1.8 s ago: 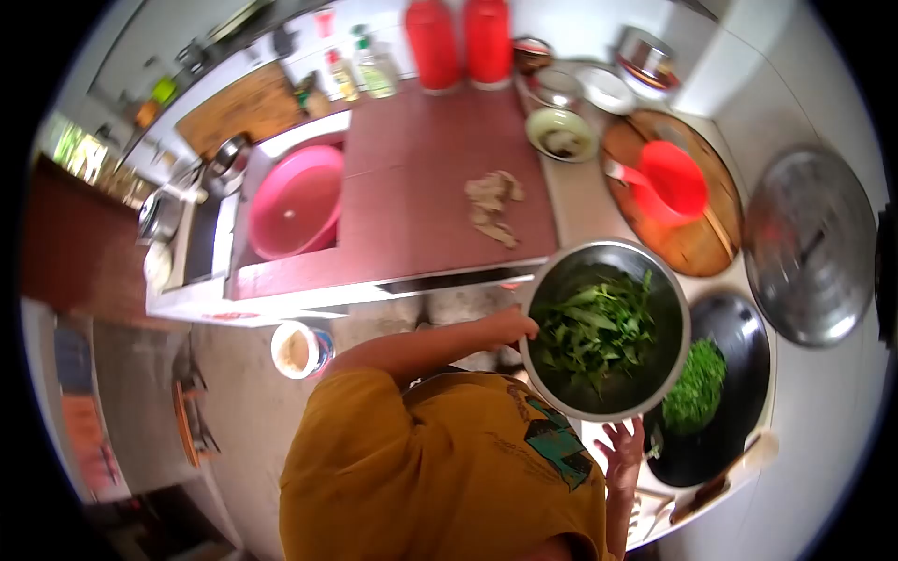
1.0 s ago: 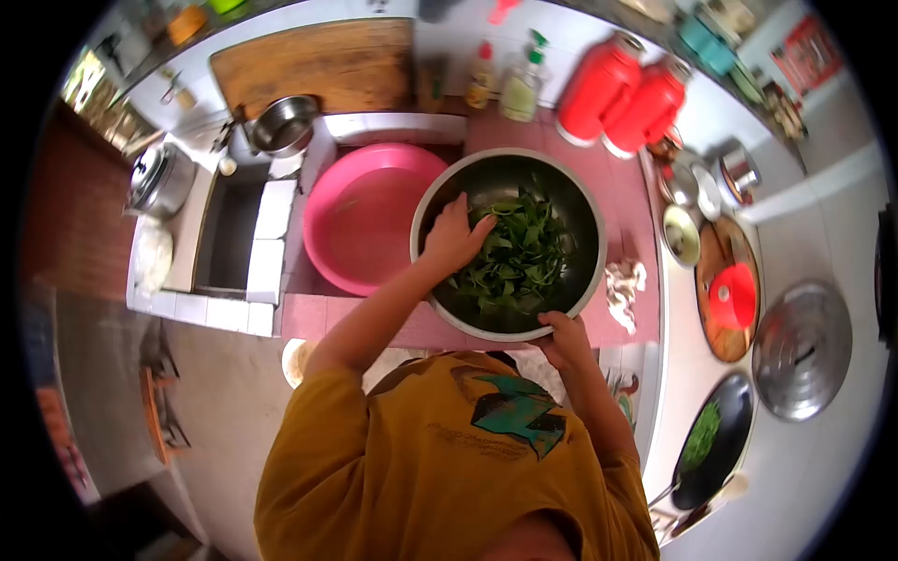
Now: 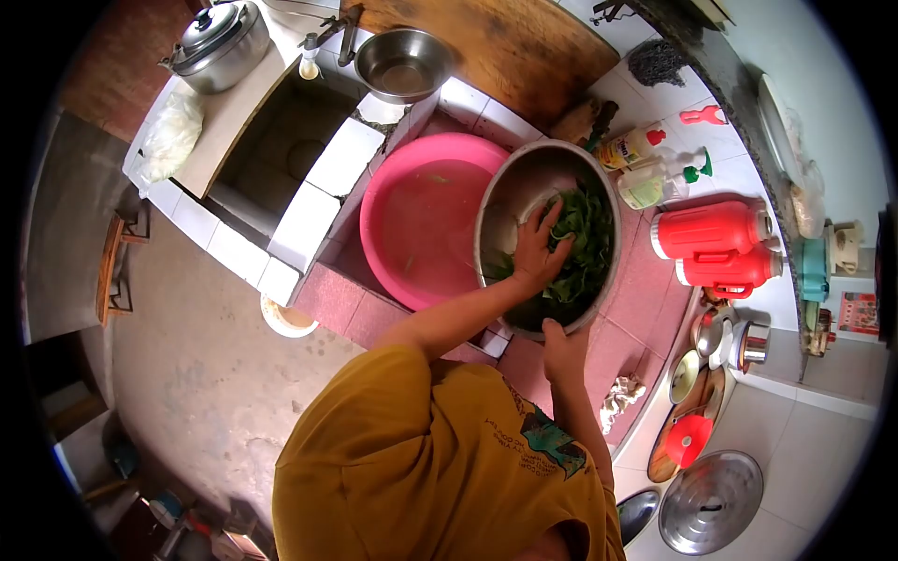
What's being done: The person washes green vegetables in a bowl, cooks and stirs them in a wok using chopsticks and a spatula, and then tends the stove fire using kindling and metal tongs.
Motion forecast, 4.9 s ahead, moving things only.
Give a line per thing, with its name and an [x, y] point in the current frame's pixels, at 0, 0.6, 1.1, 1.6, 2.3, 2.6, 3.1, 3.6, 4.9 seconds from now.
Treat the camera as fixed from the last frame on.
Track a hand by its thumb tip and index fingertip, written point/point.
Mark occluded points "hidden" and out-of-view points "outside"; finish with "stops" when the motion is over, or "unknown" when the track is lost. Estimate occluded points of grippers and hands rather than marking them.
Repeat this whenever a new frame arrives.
large steel bowl: [547, 240] [546, 240] [545, 245] [585, 336] outside outside outside outside outside
raw leafy greens: [578, 252] [566, 249] [569, 248] [600, 352] outside outside outside outside outside
left hand: [567, 239]/[559, 203] [563, 239]/[552, 202] [566, 247]/[554, 214] [572, 376]/[615, 350] outside outside outside outside outside
right hand: [550, 322]/[587, 292] [548, 326]/[598, 291] [548, 333]/[585, 300] [562, 417]/[571, 397] outside outside outside outside outside

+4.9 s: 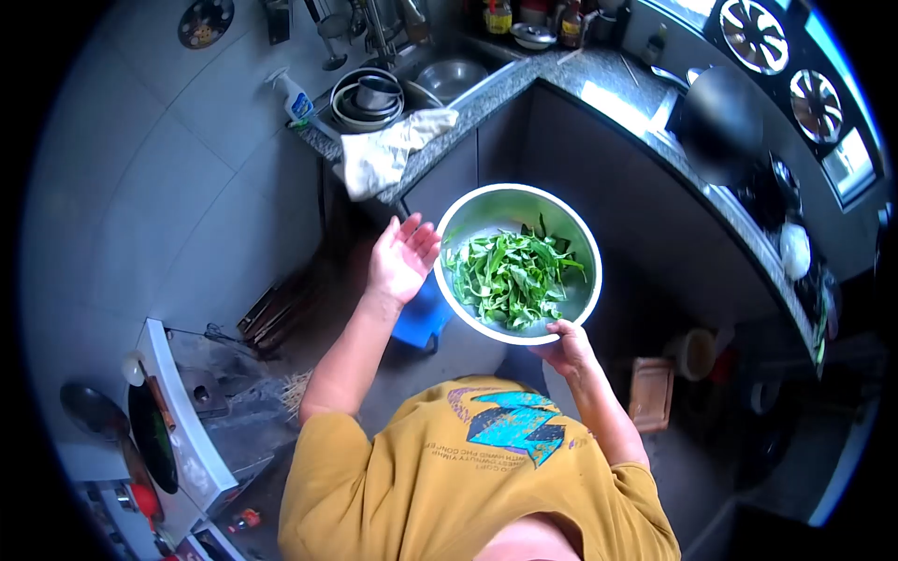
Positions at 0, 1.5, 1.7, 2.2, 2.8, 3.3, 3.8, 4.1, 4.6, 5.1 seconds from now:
large steel bowl: [518, 264] [445, 70] [445, 70] [445, 70] hidden hidden hidden hidden hidden hidden
raw leafy greens: [512, 278] [442, 77] [442, 77] [442, 77] hidden hidden hidden hidden hidden hidden
long metal spatula: [190, 498] [190, 498] [190, 498] [190, 498] [190, 498] [186, 495] [171, 491] [164, 485] [153, 476] [152, 491]
pair of wooden chopsticks: [181, 469] [181, 469] [181, 469] [181, 469] [180, 466] [178, 485] [153, 459] [151, 465] [148, 428] [154, 436]
left hand: [392, 219]/[415, 219] [459, 515]/[466, 514] [454, 528]/[459, 528] [387, 551]/[388, 549] outside [205, 513]/[203, 512] [182, 509]/[186, 510] [175, 504]/[179, 506] [163, 496]/[165, 495] [165, 511]/[165, 508]
right hand: [551, 326]/[539, 315] [508, 285]/[519, 286] [482, 288]/[479, 293] [271, 358]/[269, 357] [186, 479]/[186, 479] [178, 488]/[177, 488] [146, 458]/[149, 458] [147, 467]/[149, 466] [144, 429]/[145, 428] [153, 440]/[153, 439]

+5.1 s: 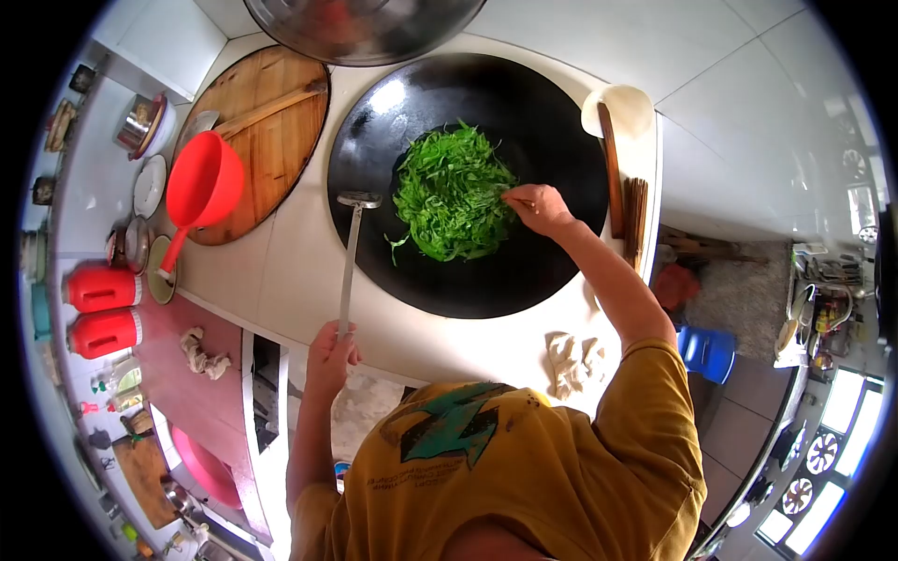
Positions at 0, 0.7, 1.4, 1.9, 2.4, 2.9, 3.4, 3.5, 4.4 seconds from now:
wilted cooked greens: [453, 194] [463, 182] [458, 184] [476, 180] [459, 185] [461, 180] [483, 183] [479, 187] [473, 190]
long metal spatula: [349, 262] [355, 288] [341, 294] [355, 294] [345, 291] stops
pair of wooden chopsticks: [508, 196] [478, 183] [458, 228] [482, 198] [506, 203] [508, 170] [559, 155] [539, 163] [513, 151]
left hand: [349, 336]/[354, 327] [352, 368]/[356, 360] [343, 375]/[347, 362] [339, 363]/[346, 354] [302, 343]/[300, 336] [306, 330]/[301, 317] [330, 327]/[324, 301] stops
right hand: [508, 203]/[503, 198] [489, 196]/[479, 191] [468, 247]/[459, 243] [494, 226]/[490, 225] [502, 188]/[498, 191] [527, 157]/[512, 164] [558, 147]/[556, 150] [537, 154]/[535, 154] [509, 142]/[506, 142]

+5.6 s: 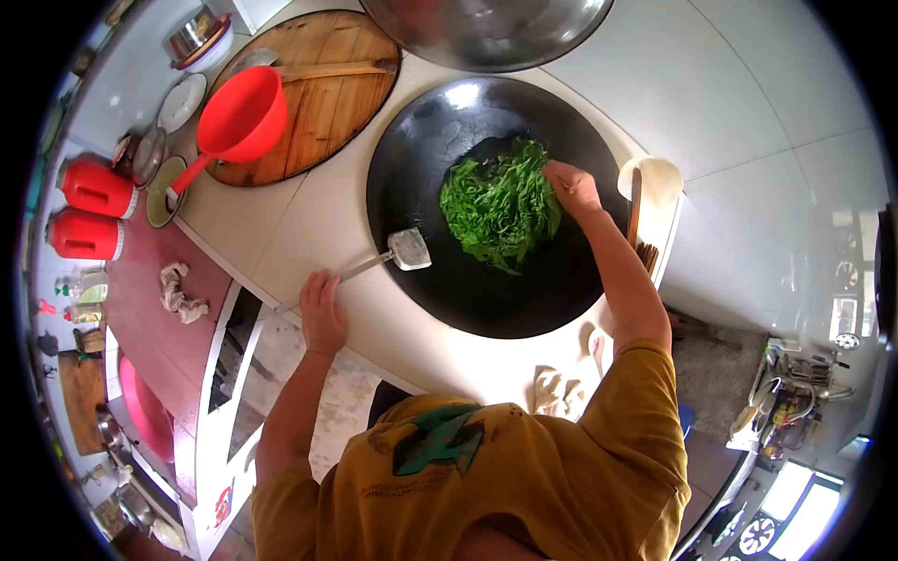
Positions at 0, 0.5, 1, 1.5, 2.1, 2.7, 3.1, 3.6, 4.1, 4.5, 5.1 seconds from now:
wilted cooked greens: [498, 206] [478, 212] [483, 212] [496, 211] stops
long metal spatula: [362, 268] [362, 268] [362, 268] [362, 268] [362, 268] [362, 268] [362, 268] [362, 268] [362, 268] [367, 285] [563, 228]
pair of wooden chopsticks: [544, 175] [516, 210] [517, 180] [563, 233] [521, 228] [547, 230] [568, 325] [538, 375] [521, 379] stops
left hand: [332, 303]/[336, 278] [332, 301]/[336, 278] [331, 302]/[336, 278] [331, 304]/[336, 278] [330, 302]/[335, 278] [328, 307]/[334, 281] [312, 296]/[302, 272] [171, 219]/[182, 219] [264, 299]/[265, 280] [296, 322]/[297, 316] [265, 245]/[256, 231]
right hand: [550, 174]/[548, 169] [511, 199]/[505, 197] [514, 173]/[508, 175] [561, 217]/[558, 222] [515, 222]/[511, 224] [543, 223]/[538, 222] [575, 339]/[575, 327] [525, 392]/[524, 380] [520, 390]/[522, 379] [339, 334]/[334, 310] [560, 227]/[557, 232]

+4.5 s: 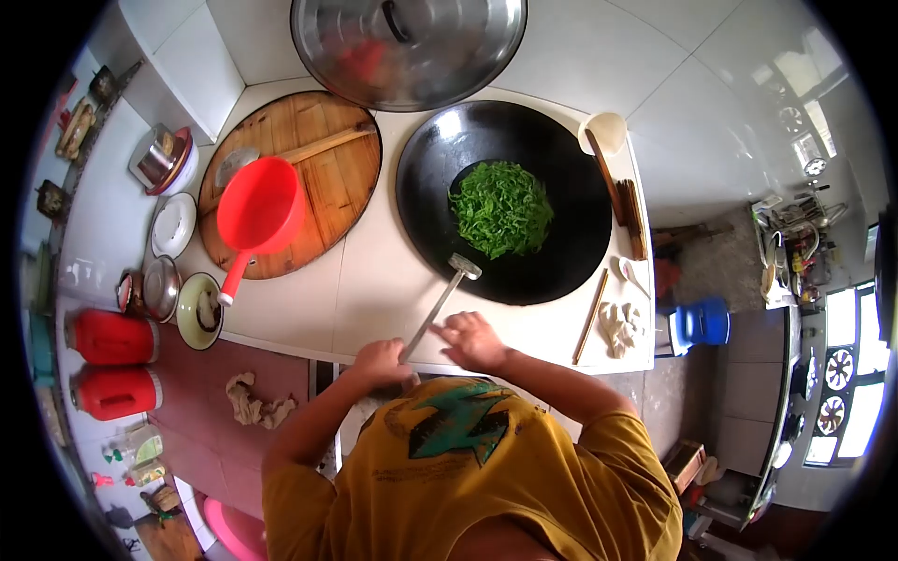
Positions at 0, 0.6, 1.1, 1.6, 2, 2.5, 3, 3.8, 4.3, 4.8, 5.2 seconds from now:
wilted cooked greens: [501, 209] [499, 208] [486, 195] [490, 193] [484, 192] [467, 198] [478, 220] [481, 199] [492, 201] [500, 207] [491, 207]
long metal spatula: [436, 310] [557, 199] [526, 177] [472, 125] [444, 128] [445, 210] [500, 216] [502, 140] [558, 171] [568, 240] [529, 241]
left hand: [401, 362]/[397, 358] [336, 314]/[325, 302] stops
right hand: [447, 348]/[437, 329] [564, 194]/[562, 199] [528, 158]/[524, 160] [469, 102]/[469, 110] [430, 106]/[434, 117] [437, 223]/[441, 224] [504, 194]/[506, 200] [547, 129]/[546, 128] [598, 191]/[599, 188] [585, 237]/[584, 242] [559, 261]/[551, 256]

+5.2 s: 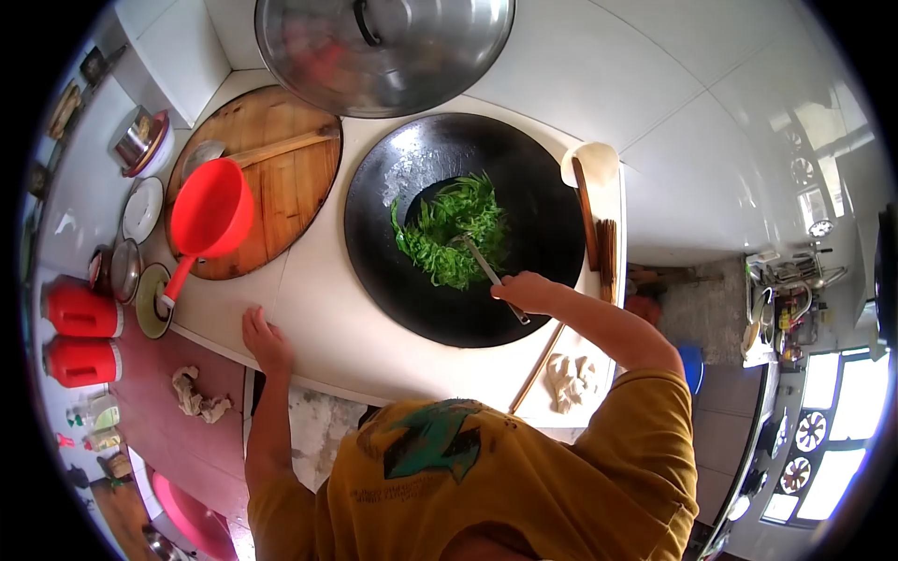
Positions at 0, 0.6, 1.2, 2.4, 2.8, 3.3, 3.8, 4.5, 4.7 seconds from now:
wilted cooked greens: [453, 230] [456, 227] [485, 234] [443, 287] [419, 270] [440, 263] [450, 272] stops
long metal spatula: [488, 272] [479, 272] [547, 236] [477, 364] [446, 282] [491, 269] [495, 281] [507, 272] [498, 278]
left hand: [269, 327]/[259, 308] [269, 327]/[260, 307] [269, 324]/[261, 306] [270, 326]/[263, 312] [270, 328]/[264, 313] [273, 330]/[268, 317] [296, 348]/[289, 330] stops
right hand: [510, 305]/[501, 298] [527, 285]/[500, 273] [577, 256]/[562, 241] [482, 408]/[485, 388] [454, 294]/[447, 282] [503, 277]/[490, 277] [534, 293]/[514, 286] [549, 273]/[529, 275] [542, 275]/[522, 277]

